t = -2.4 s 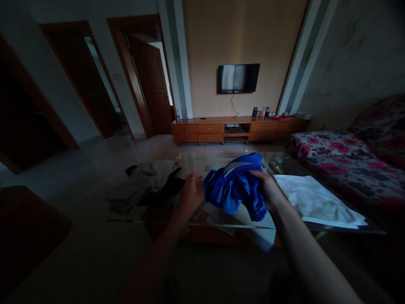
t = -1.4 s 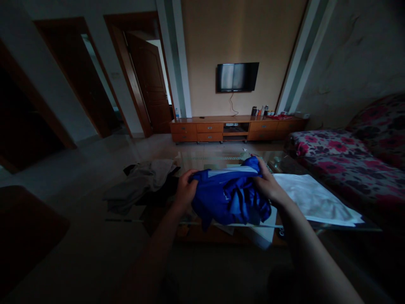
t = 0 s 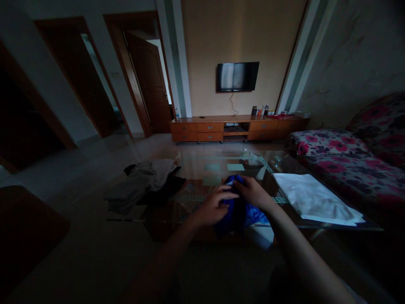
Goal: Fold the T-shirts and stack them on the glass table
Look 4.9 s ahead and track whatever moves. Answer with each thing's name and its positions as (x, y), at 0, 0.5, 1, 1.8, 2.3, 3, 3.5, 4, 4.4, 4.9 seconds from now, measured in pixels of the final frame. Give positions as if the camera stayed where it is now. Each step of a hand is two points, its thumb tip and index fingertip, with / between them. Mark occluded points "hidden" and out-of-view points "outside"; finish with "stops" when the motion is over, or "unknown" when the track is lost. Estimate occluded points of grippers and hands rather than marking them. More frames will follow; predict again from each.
blue marathon T-shirt: (237, 209) (231, 203) (233, 198) (229, 202) (221, 202) (222, 201) (223, 201) (221, 203) (227, 205) (223, 201)
left hand: (227, 208)/(238, 197) (226, 208)/(229, 190) (206, 185)/(204, 176) (195, 177)/(193, 173) (183, 170)/(182, 169) (184, 173)/(183, 171) (179, 167)/(181, 166) (175, 167)/(178, 165) (180, 179)/(183, 178) (183, 182)/(182, 178)
right hand: (230, 182)/(234, 188) (239, 177)/(234, 181) (263, 161)/(263, 169) (260, 165)/(262, 166) (254, 178)/(256, 174) (259, 167)/(259, 172) (261, 178)/(257, 168) (266, 177)/(261, 172) (273, 175)/(268, 174) (270, 164)/(273, 169)

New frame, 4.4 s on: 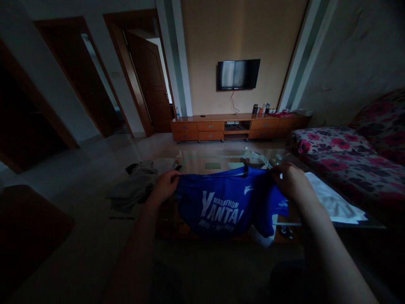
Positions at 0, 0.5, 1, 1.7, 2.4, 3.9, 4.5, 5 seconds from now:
blue marathon T-shirt: (228, 203) (224, 199) (221, 198) (219, 180) hidden (224, 171) (223, 189) (224, 197)
left hand: (181, 177)/(184, 177) (185, 180)/(183, 176) (161, 171)/(166, 164) unknown
right hand: (274, 173)/(269, 172) (271, 162)/(274, 167) (274, 164)/(278, 166) (328, 96)/(323, 91) outside (275, 127)/(278, 130) (237, 164)/(239, 160) (239, 180)/(244, 173)

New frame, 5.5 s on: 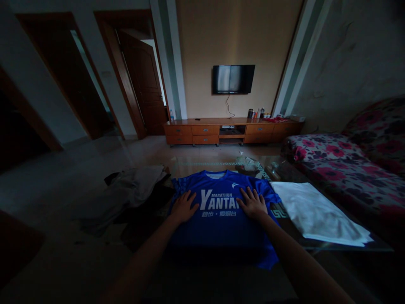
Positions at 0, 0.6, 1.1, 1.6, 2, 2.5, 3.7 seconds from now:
left hand: (196, 203)/(195, 194) (172, 188)/(172, 184) (171, 189)/(173, 184) unknown

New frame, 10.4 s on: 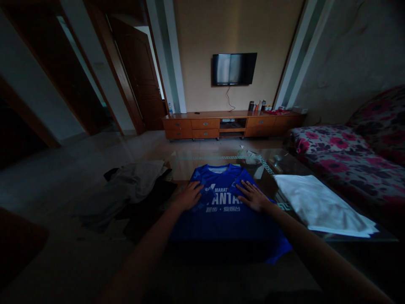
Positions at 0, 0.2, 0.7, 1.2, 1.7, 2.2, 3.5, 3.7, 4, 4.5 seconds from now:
blue marathon T-shirt: (224, 215) (224, 215) (224, 215) (224, 215) (224, 215) (224, 215) (221, 206) stops
left hand: (201, 194)/(204, 186) (203, 199)/(204, 187) (202, 185)/(200, 177) (202, 180)/(196, 172) (201, 177)/(197, 170) (200, 201)/(197, 188) (198, 181)/(197, 173) (199, 182)/(198, 175) (202, 187)/(199, 178) (185, 193)/(184, 184)
right hand: (239, 197)/(237, 185) (242, 193)/(238, 184) (239, 189)/(238, 178) (235, 179)/(241, 170) (236, 178)/(241, 170) (243, 196)/(243, 185) (235, 178)/(236, 170) (235, 176)/(236, 170) (233, 181)/(235, 172) (251, 179)/(255, 175)

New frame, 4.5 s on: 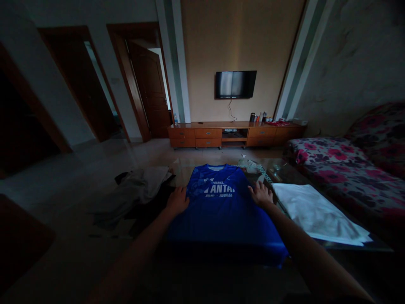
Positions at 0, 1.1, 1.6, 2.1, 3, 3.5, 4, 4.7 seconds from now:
blue marathon T-shirt: (221, 213) (223, 214) (225, 224) (225, 217) (223, 208) (224, 215) (225, 223) (225, 208)
left hand: (188, 197)/(188, 189) (180, 260)/(179, 253) (178, 249)/(182, 250) (171, 243)/(174, 233) (158, 232)/(163, 225) (144, 257)/(146, 252) (139, 275)/(142, 271) (172, 197)/(174, 197)

